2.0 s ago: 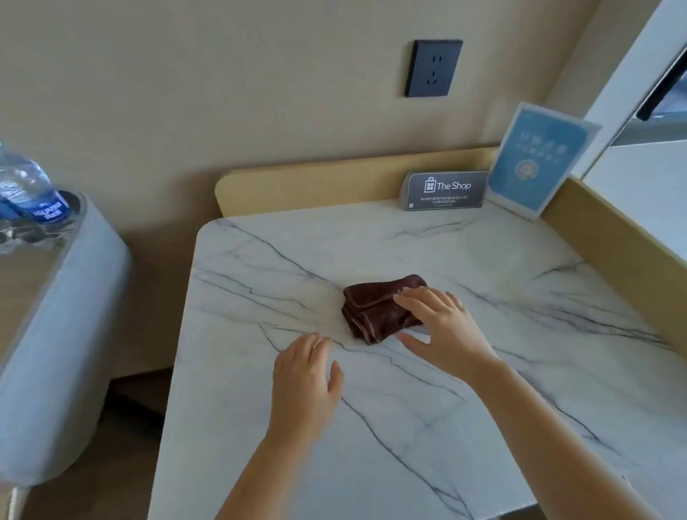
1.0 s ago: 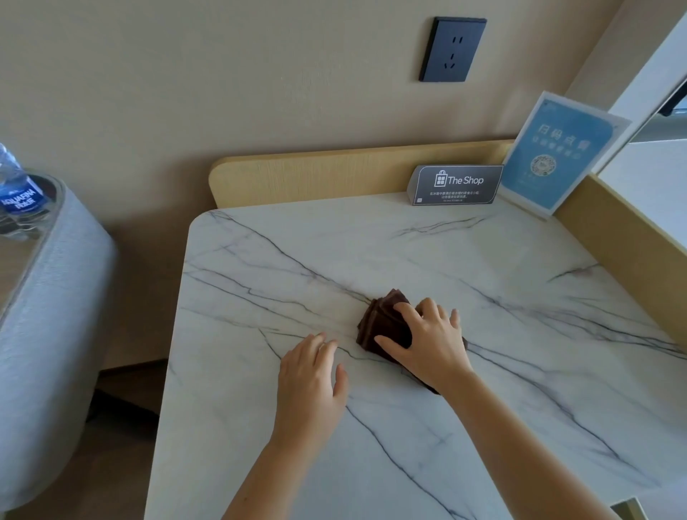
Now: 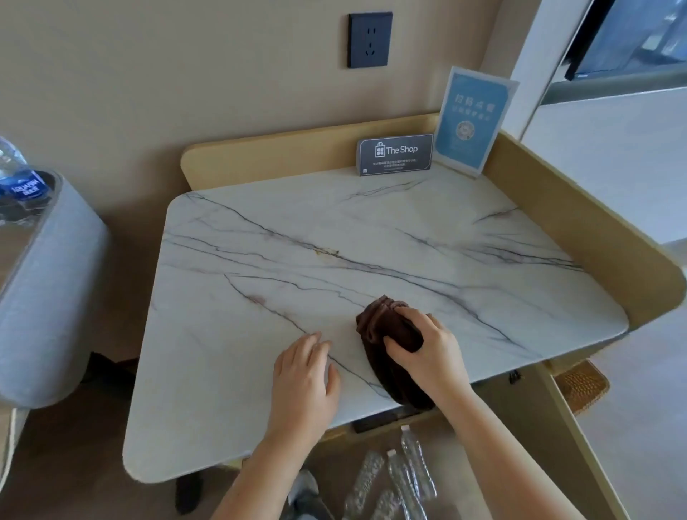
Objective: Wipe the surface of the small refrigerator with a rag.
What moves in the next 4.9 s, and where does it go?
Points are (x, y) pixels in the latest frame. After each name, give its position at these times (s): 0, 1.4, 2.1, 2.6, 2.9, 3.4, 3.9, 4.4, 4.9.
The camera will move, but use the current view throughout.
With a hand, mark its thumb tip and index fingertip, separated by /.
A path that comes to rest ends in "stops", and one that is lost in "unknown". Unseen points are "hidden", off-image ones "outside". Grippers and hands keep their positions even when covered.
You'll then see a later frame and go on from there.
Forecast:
dark brown rag: (395, 350) outside (480, 494) (432, 439) (427, 425) (417, 413) (407, 411) (392, 413) (375, 422)
left hand: (329, 365)/(326, 351) outside/(325, 506) (396, 494)/(385, 469) (382, 442)/(376, 424) (382, 425)/(378, 407) (373, 411)/(367, 402) (380, 421)/(371, 410) (372, 421)/(371, 413) (374, 421)/(364, 393)
right hand: (386, 337)/(393, 303) outside/(443, 481) (469, 478)/(473, 441) (426, 430)/(433, 409) (421, 421)/(431, 405) (410, 409)/(424, 399) (398, 409)/(417, 399) (389, 415)/(398, 402) (370, 427)/(374, 412)

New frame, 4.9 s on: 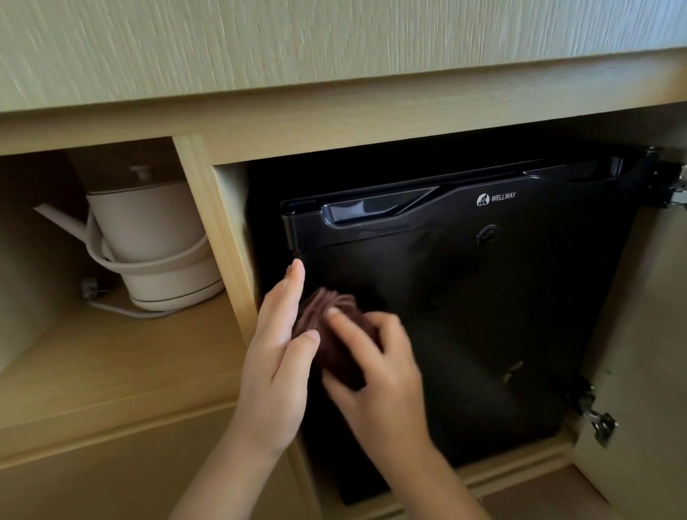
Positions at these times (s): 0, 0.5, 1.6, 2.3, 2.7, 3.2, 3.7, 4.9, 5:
dark brown rag: (335, 338) (449, 305) (430, 355) (425, 366) (434, 284) (428, 288) (461, 308) (591, 291) (546, 299)
left hand: (320, 295)/(302, 252) (308, 290)/(293, 258) (315, 314)/(308, 261) (313, 318)/(304, 260) (273, 291)/(287, 240) (274, 284)/(288, 240) (346, 283)/(282, 235) (357, 294)/(277, 235) (361, 294)/(278, 235)
right hand: (326, 366)/(331, 303) (435, 305)/(467, 260) (420, 365)/(441, 315) (411, 379)/(427, 333) (426, 273)/(450, 225) (411, 290)/(443, 237) (444, 315)/(477, 264) (578, 281)/(610, 245) (532, 296)/(565, 253)

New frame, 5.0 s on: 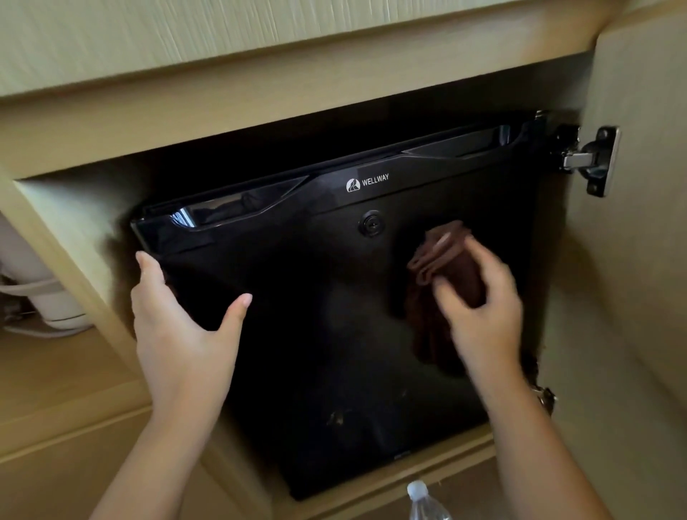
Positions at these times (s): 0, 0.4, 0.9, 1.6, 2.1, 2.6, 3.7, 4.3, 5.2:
dark brown rag: (445, 281) (502, 285) (447, 336) (465, 363) (414, 415) (393, 442) (344, 447) (348, 449) (325, 495)
left hand: (250, 295)/(144, 244) (276, 309)/(197, 262) (315, 344)/(275, 282) (317, 339)/(274, 279) (317, 341)/(275, 279) (286, 375)/(250, 319) (282, 399)/(235, 342) (282, 400)/(237, 340) (282, 397)/(221, 351)
right hand: (432, 279)/(460, 232) (488, 286)/(517, 245) (434, 339)/(460, 301) (453, 360)/(478, 321) (406, 415)/(415, 371) (386, 437)/(395, 394) (337, 447)/(348, 401) (340, 445)/(351, 402) (315, 488)/(321, 438)

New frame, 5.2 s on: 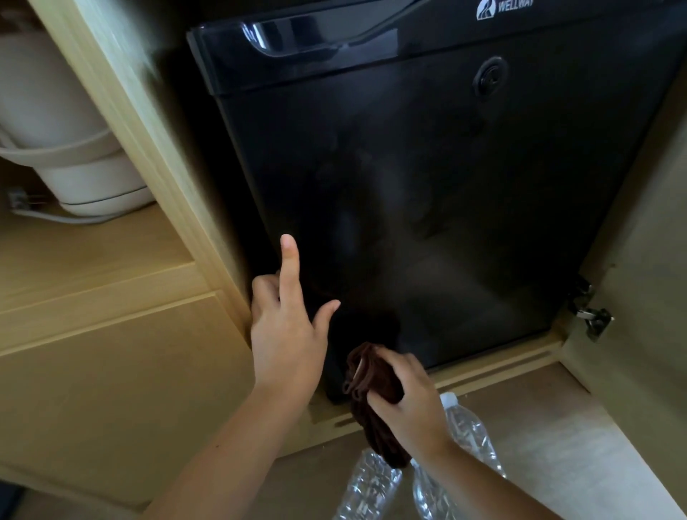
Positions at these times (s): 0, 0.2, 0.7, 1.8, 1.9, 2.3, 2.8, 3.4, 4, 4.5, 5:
dark brown rag: (376, 397) (410, 346) (364, 394) (453, 235) (433, 221) (405, 181) (429, 178) (349, 183) (443, 243) (515, 154) (590, 125)
left hand: (340, 300)/(289, 235) (340, 300)/(286, 238) (337, 303)/(294, 238) (315, 224)/(231, 154) (307, 210)/(224, 136) (283, 192)/(211, 103) (278, 194)/(219, 109) (260, 208)/(222, 116) (291, 178)/(226, 121) (339, 147)/(215, 105) (386, 135)/(215, 102)
right hand: (366, 390)/(369, 346) (399, 346)/(412, 307) (355, 382)/(365, 343) (453, 202)/(474, 156) (432, 184)/(456, 137) (412, 135)/(430, 81) (422, 151)/(451, 88) (342, 190)/(361, 107) (439, 226)/(463, 175) (508, 145)/(548, 75) (574, 126)/(650, 54)

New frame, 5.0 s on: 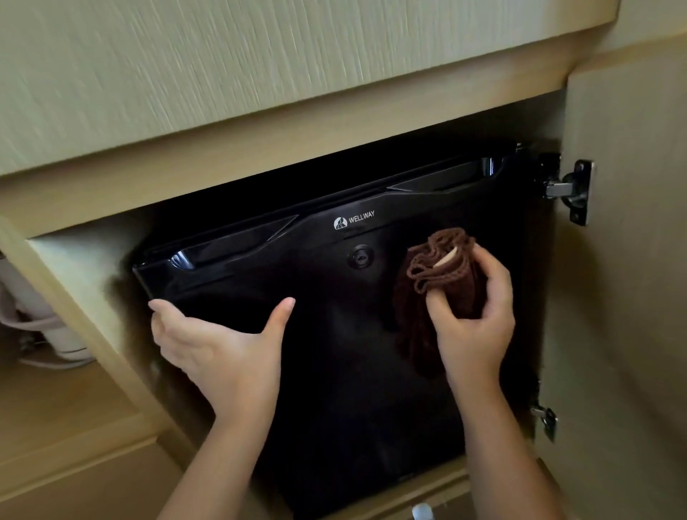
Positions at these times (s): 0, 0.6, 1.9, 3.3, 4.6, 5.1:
dark brown rag: (440, 287) (416, 291) (431, 265) (438, 331) (346, 377) (294, 394)
left hand: (292, 300)/(161, 295) (291, 301)/(160, 296) (295, 300)/(164, 297) (298, 405)/(200, 361) (247, 423)/(204, 384) (244, 424)/(205, 384)
right hand: (432, 286)/(465, 242) (386, 298)/(429, 255) (416, 265)/(452, 222) (424, 331)/(461, 294) (331, 382)/(364, 334) (289, 404)/(301, 354)

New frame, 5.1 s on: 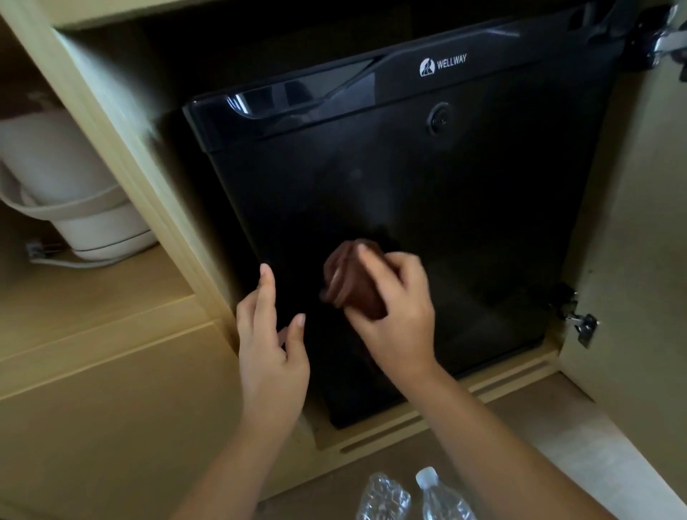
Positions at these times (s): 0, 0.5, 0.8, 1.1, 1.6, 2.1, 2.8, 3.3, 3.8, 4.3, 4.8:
dark brown rag: (354, 281) (324, 220) (393, 213) (313, 210) (386, 185) (360, 301) (363, 340) (448, 321) (345, 361) (510, 309) (431, 364)
left hand: (299, 314)/(262, 265) (300, 311)/(267, 266) (299, 320)/(269, 277) (297, 320)/(267, 276) (302, 323)/(266, 276) (290, 325)/(263, 278) (301, 323)/(268, 279) (298, 327)/(267, 281) (298, 328)/(265, 280) (312, 320)/(266, 275) (336, 319)/(266, 282)
right hand: (347, 293)/(362, 238) (318, 240)/(324, 177) (378, 213)/(420, 159) (309, 231)/(318, 164) (371, 189)/(412, 128) (350, 314)/(374, 263) (346, 348)/(377, 302) (434, 315)/(470, 282) (331, 368)/(349, 328) (493, 308)/(520, 269) (414, 367)/(436, 326)

